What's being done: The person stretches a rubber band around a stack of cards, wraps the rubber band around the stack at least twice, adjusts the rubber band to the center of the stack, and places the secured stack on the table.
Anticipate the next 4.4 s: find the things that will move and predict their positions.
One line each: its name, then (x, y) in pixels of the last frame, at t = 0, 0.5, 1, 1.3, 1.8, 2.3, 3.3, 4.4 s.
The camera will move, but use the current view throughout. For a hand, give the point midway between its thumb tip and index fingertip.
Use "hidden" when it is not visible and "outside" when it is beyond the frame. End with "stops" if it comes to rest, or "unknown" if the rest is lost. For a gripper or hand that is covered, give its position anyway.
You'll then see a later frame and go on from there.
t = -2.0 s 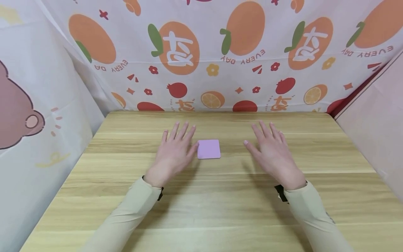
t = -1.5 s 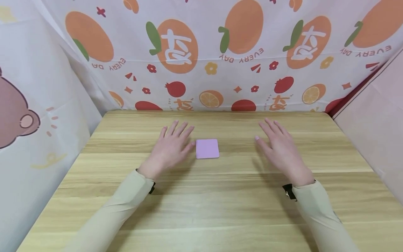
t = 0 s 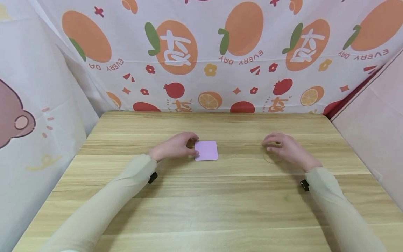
thin tan rubber band: (272, 155) (272, 155) (273, 155) (273, 155) (273, 155) (273, 155) (270, 152) (264, 146)
left hand: (187, 147) (190, 147) (192, 148) (192, 150) (191, 152) (188, 147) (191, 141) (194, 140)
right hand: (255, 147) (256, 150) (257, 150) (257, 150) (257, 150) (258, 151) (258, 150) (255, 137)

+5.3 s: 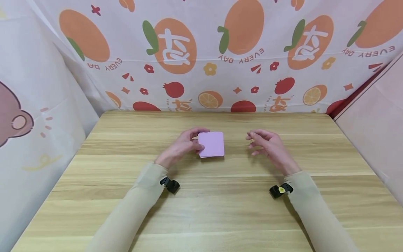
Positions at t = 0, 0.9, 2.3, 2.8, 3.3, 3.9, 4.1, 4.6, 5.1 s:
stack of pink cards: (211, 144) (216, 148) (219, 141) (215, 136) (209, 131) stops
thin tan rubber band: (250, 143) (231, 144) (227, 139) (223, 136) (218, 135) (217, 133) (219, 134) (217, 135) (216, 137)
left hand: (197, 140) (202, 142) (201, 144) (197, 136) (193, 133) stops
right hand: (239, 135) (219, 137) (217, 142) (214, 147) (207, 158) (207, 136) (214, 132) (213, 138) (215, 141)

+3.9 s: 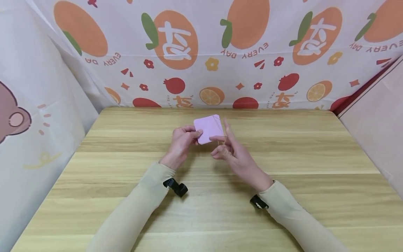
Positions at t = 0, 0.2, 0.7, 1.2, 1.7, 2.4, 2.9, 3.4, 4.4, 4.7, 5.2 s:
stack of pink cards: (209, 130) (209, 130) (209, 131) (209, 128) (215, 130) (220, 142) (223, 144) (217, 139) (216, 141) (216, 139) (221, 140)
thin tan rubber band: (219, 132) (221, 133) (219, 133) (218, 136) (223, 136) (233, 149) (234, 146) (226, 140) (222, 142) (223, 140) (228, 141)
left hand: (192, 132) (192, 132) (192, 133) (191, 130) (196, 131) (200, 142) (205, 143) (199, 138) (197, 139) (198, 139) (203, 141)
right hand: (209, 134) (216, 130) (215, 136) (217, 139) (218, 139) (218, 138) (218, 141) (225, 135) (234, 125) (234, 125) (227, 130)

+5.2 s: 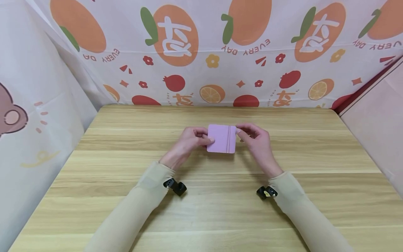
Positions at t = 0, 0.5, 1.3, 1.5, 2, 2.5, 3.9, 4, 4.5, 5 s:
stack of pink cards: (222, 139) (226, 141) (228, 146) (228, 145) (224, 139) (224, 138) (223, 139) (223, 139) (225, 141) (227, 146)
thin tan rubber band: (229, 139) (232, 141) (235, 147) (235, 146) (231, 139) (230, 138) (228, 138) (228, 138) (230, 141) (232, 147)
right hand: (227, 128) (227, 129) (225, 133) (225, 132) (226, 132) (224, 134) (216, 153) (216, 153) (219, 139) (225, 133)

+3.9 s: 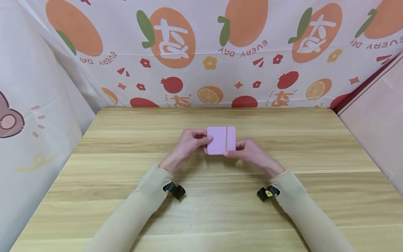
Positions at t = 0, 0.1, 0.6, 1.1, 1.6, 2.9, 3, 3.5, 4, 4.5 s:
stack of pink cards: (221, 141) (221, 141) (223, 143) (226, 148) (226, 151) (224, 154) (225, 154) (225, 152) (219, 142) (216, 136)
thin tan rubber band: (227, 140) (227, 140) (228, 143) (231, 148) (230, 153) (229, 155) (229, 156) (230, 153) (224, 142) (220, 136)
left hand: (202, 139) (202, 139) (204, 142) (207, 145) (208, 149) (206, 151) (206, 151) (207, 148) (200, 139) (196, 133)
right hand: (215, 155) (215, 155) (217, 141) (223, 135) (222, 138) (220, 141) (220, 141) (221, 137) (218, 140) (212, 146)

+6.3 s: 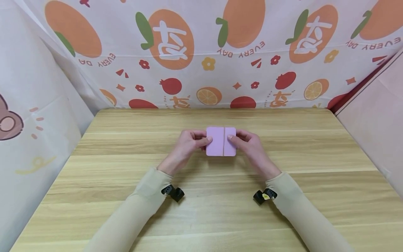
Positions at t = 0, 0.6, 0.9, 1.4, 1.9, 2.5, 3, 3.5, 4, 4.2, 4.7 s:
stack of pink cards: (221, 141) (225, 147) (226, 151) (226, 152) (224, 146) (217, 141) (219, 143) (221, 143) (220, 143) (220, 143) (220, 148)
thin tan rubber band: (224, 141) (228, 148) (229, 152) (228, 152) (226, 146) (219, 141) (222, 143) (223, 143) (222, 143) (221, 143) (221, 148)
left hand: (202, 139) (206, 145) (208, 148) (208, 149) (205, 144) (198, 138) (200, 141) (203, 147) (201, 148) (202, 147) (202, 151)
right hand: (218, 135) (221, 134) (219, 137) (218, 138) (222, 131) (215, 141) (215, 148) (216, 148) (215, 149) stops

